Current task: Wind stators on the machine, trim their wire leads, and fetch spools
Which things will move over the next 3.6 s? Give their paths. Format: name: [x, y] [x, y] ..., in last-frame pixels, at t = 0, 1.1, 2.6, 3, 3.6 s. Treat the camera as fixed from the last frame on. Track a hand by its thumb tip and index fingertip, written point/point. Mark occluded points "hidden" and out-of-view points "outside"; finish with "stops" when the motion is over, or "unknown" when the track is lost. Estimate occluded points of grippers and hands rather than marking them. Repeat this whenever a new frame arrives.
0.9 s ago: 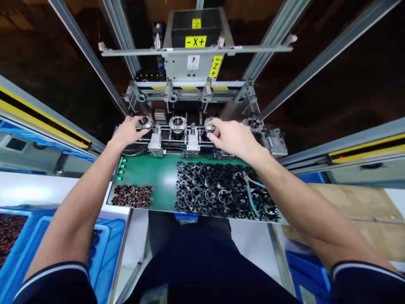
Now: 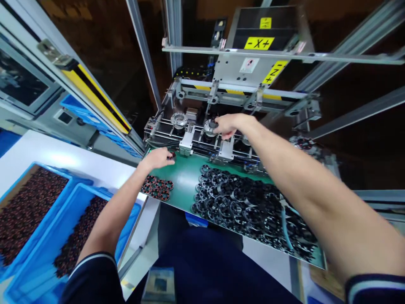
copper-wound stator: [171, 155] [168, 171] stops
copper-wound stator: [212, 125] outside hidden hidden outside
copper-wound stator: [256, 131] [256, 131] [257, 132] [217, 152] [175, 173]
copper-wound stator: [304, 144] [304, 144] [299, 138] [294, 145] [186, 173]
right hand: [211, 134]/[214, 130] outside [283, 145]/[293, 148] [252, 148]/[251, 146] [192, 176]/[188, 174]

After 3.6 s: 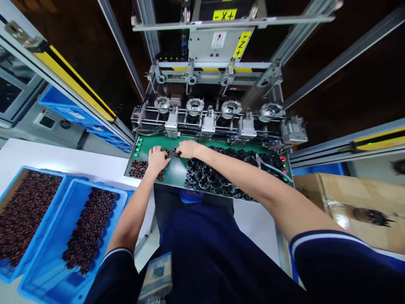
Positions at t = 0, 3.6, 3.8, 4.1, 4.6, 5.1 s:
copper-wound stator: hidden [93, 253] [107, 241] [127, 208] [126, 196] hidden
left hand: [170, 156]/[169, 154] [101, 244]/[100, 243] [112, 239]/[111, 238] [129, 210]/[128, 209] [132, 199]/[126, 194] [122, 190]/[111, 181]

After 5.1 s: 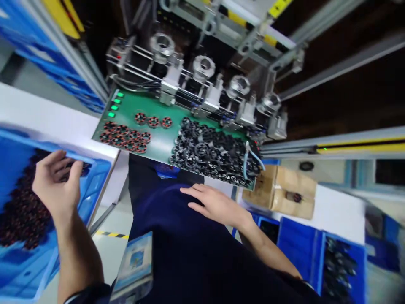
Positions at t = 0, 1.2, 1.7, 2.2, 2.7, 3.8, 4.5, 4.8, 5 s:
unwound stator core: hidden [240, 88] [225, 88] [295, 125] [293, 141] [226, 86] [269, 87] [270, 68] [250, 73]
unwound stator core: hidden [188, 64] [187, 67] [250, 91] [239, 137] [173, 64] [185, 112] [167, 156] [165, 159]
left hand: [87, 162]/[65, 148] [198, 82]/[178, 58] [196, 80]/[179, 62] [257, 91]/[216, 87] [238, 130]/[217, 117] [174, 56]/[165, 63] [179, 124]/[170, 108] [161, 160]/[154, 151] [159, 164]/[151, 155]
right hand: [189, 203]/[178, 192] [225, 99]/[233, 83] [213, 93]/[219, 82] [322, 125]/[265, 109] [302, 156]/[265, 118] [220, 92]/[225, 77] [269, 95]/[267, 67] [256, 73]/[263, 57] [236, 77]/[245, 66]

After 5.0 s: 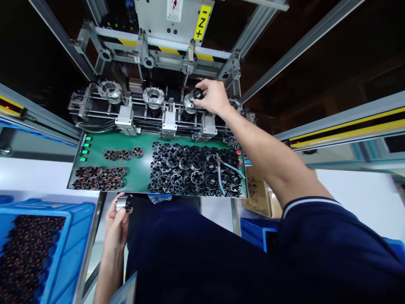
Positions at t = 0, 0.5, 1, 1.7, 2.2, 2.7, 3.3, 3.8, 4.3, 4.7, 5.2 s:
unwound stator core: [124, 203] [130, 190] [150, 187] [255, 79] [237, 101] [233, 105] stops
unwound stator core: hidden hidden hidden hidden hidden hidden [184, 203] [207, 146] [217, 124] [226, 135] [227, 144]
left hand: [125, 205]/[123, 193] [129, 196]/[125, 184] [137, 192]/[152, 184] [166, 189]/[163, 177] [174, 192]/[167, 183] [176, 168]/[174, 162] [179, 208]/[176, 153] [147, 197]/[149, 166] [124, 205]/[131, 198] [124, 204]/[129, 201] [130, 206]/[134, 202]
right hand: [186, 101]/[194, 88] [188, 105]/[193, 96] [173, 167]/[158, 138] [241, 91]/[255, 73] [235, 111]/[235, 97] [229, 126]/[233, 101] [201, 226]/[170, 184] [209, 159]/[204, 129] [204, 129]/[210, 115] [233, 144]/[216, 120] [229, 150]/[209, 123]

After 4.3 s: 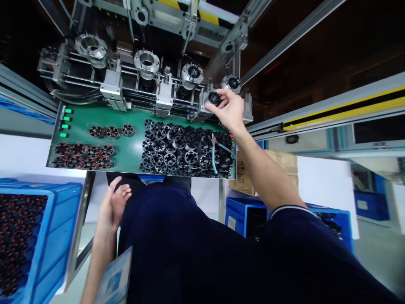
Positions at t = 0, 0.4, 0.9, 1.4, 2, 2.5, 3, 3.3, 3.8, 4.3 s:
unwound stator core: [214, 100] [229, 100] [231, 108] [220, 92] [180, 89] [79, 35] [87, 45] stops
left hand: [113, 184]/[120, 178] [113, 185]/[119, 182] [120, 188]/[124, 184] [121, 187]/[124, 183] [120, 188]/[124, 182] [119, 188]/[123, 182] [117, 185]/[125, 183] [121, 184]/[128, 183] [123, 188]/[125, 190] [131, 187]/[130, 186]
right hand: [199, 106]/[207, 92] [235, 109]/[216, 89] [232, 113]/[209, 91] [204, 99]/[214, 85] [185, 103]/[180, 69] [87, 57]/[94, 29] [92, 62]/[91, 43] [91, 63]/[93, 45] [92, 85]/[85, 44] [191, 89]/[203, 63]

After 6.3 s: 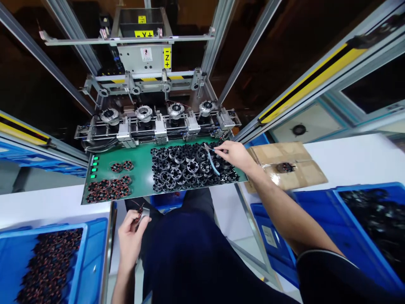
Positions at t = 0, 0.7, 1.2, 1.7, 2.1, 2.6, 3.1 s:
blue-handled wire cutters: [211, 154] [243, 156] [184, 197] [193, 197] [189, 202] [169, 229] [164, 233]
copper-wound stator: [143, 216] [152, 216] [161, 224] [155, 223] [146, 217] [141, 219] [139, 225]
left hand: [148, 215]/[145, 222] [160, 223]/[151, 230] [177, 230]/[163, 230] [164, 237]/[153, 235] [143, 222]/[154, 217] [143, 224]/[151, 214] [143, 228]/[146, 219]
right hand: [214, 151]/[215, 151] [232, 155]/[235, 155] [160, 220]/[161, 216] [175, 228]/[187, 226] [169, 223]/[174, 221] [166, 238]/[150, 219] [160, 243]/[148, 220]

